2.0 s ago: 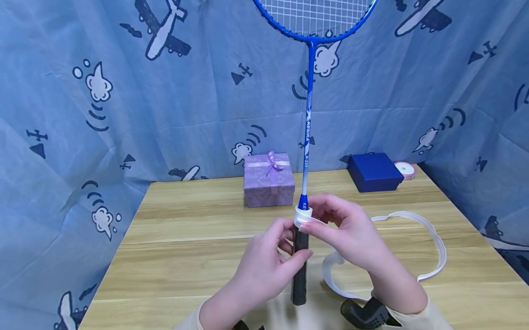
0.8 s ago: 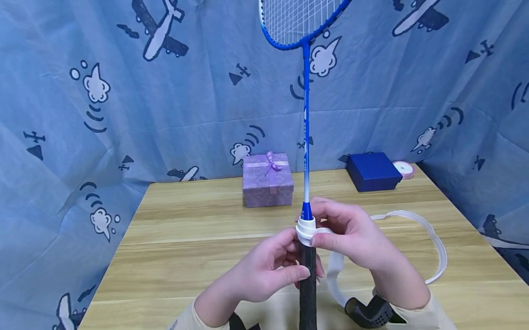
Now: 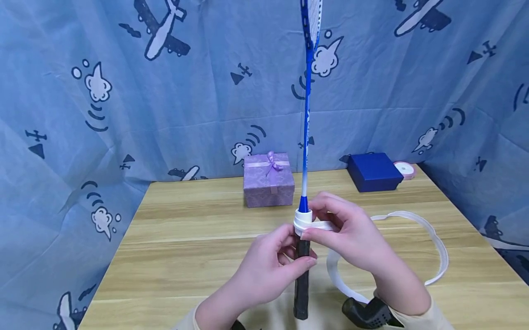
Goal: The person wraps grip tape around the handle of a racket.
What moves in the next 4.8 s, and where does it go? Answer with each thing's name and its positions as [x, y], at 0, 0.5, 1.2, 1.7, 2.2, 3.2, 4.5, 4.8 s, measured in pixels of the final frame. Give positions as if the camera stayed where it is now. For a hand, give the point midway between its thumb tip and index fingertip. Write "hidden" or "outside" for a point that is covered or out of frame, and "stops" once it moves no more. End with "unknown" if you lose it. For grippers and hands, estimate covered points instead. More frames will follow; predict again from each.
blue badminton racket: [307, 134] [300, 134] [302, 127] [292, 134] [290, 133] [289, 130] [301, 117] [289, 121]
white grip tape: [304, 223] [303, 226] [304, 217] [302, 218] [304, 223] [303, 230] [305, 209] [303, 209]
left hand: [321, 250] [323, 252] [320, 246] [320, 248] [322, 250] [321, 258] [314, 231] [313, 231]
right hand: [311, 224] [313, 226] [311, 217] [311, 216] [315, 215] [311, 228] [312, 207] [312, 209]

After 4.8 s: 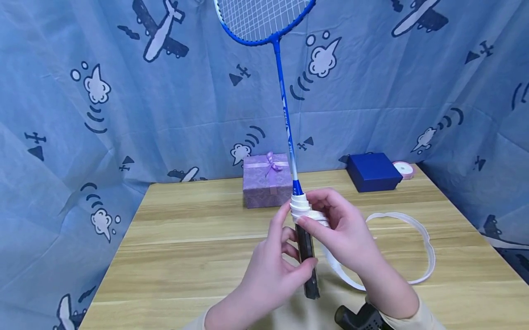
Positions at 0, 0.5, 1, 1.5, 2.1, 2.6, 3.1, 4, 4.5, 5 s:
blue badminton racket: [288, 122] [285, 123] [300, 123] [298, 113] [302, 120] [301, 118] [300, 116] [307, 108] [294, 118] [298, 110]
left hand: [312, 231] [313, 232] [312, 234] [310, 229] [312, 230] [314, 230] [315, 235] [316, 235] [316, 240] [316, 245]
right hand: [311, 209] [316, 206] [314, 207] [310, 204] [318, 206] [320, 203] [318, 206] [314, 209] [316, 210] [313, 218]

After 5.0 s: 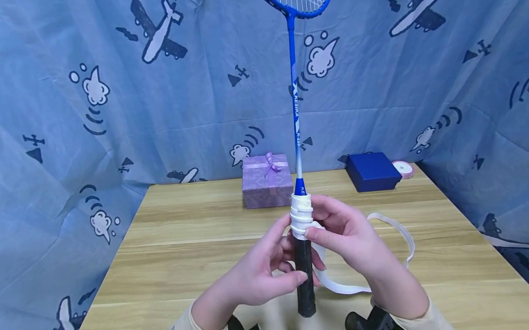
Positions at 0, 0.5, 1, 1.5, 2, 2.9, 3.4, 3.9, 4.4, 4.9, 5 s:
blue badminton racket: [296, 110] [293, 107] [290, 114] [283, 111] [283, 111] [283, 113] [286, 111] [287, 109] [282, 116] [277, 112] [282, 113]
left hand: [315, 244] [318, 238] [316, 236] [315, 240] [314, 233] [312, 235] [313, 236] [309, 229] [311, 231] [314, 237] [314, 237]

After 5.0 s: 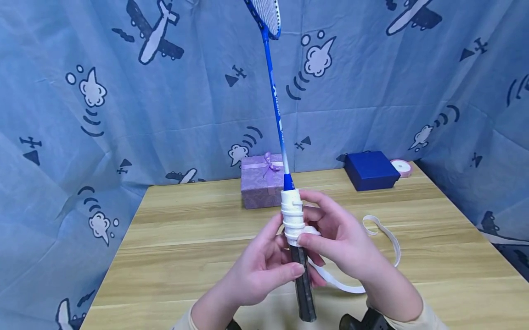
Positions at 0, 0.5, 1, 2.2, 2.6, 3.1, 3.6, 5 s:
blue badminton racket: [278, 114] [274, 110] [273, 113] [271, 116] [269, 118] [269, 109] [265, 114] [269, 110]
left hand: [311, 237] [310, 232] [309, 234] [311, 231] [312, 235] [312, 235] [310, 236] [301, 225]

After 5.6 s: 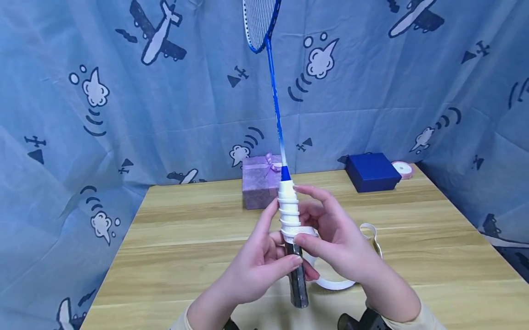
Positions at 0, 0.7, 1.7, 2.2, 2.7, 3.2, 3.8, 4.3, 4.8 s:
blue badminton racket: [278, 112] [281, 111] [267, 105] [276, 105] [272, 111] [281, 108] [266, 114] [257, 115] [257, 112]
left hand: [300, 226] [303, 228] [307, 235] [308, 231] [308, 235] stops

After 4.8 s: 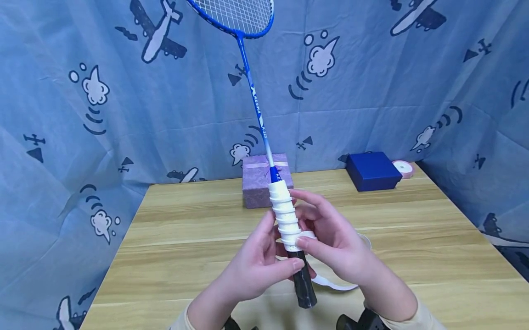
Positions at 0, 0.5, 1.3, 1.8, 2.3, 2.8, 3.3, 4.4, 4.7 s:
blue badminton racket: [258, 110] [250, 107] [260, 109] [259, 107] [255, 111] [260, 108] [264, 107] [273, 100] [273, 101]
white grip tape: [286, 218] [284, 213] [284, 209] [283, 210] [282, 213] [283, 210] stops
left hand: [309, 234] [306, 232] [304, 223] [302, 223] [302, 231] [300, 225] stops

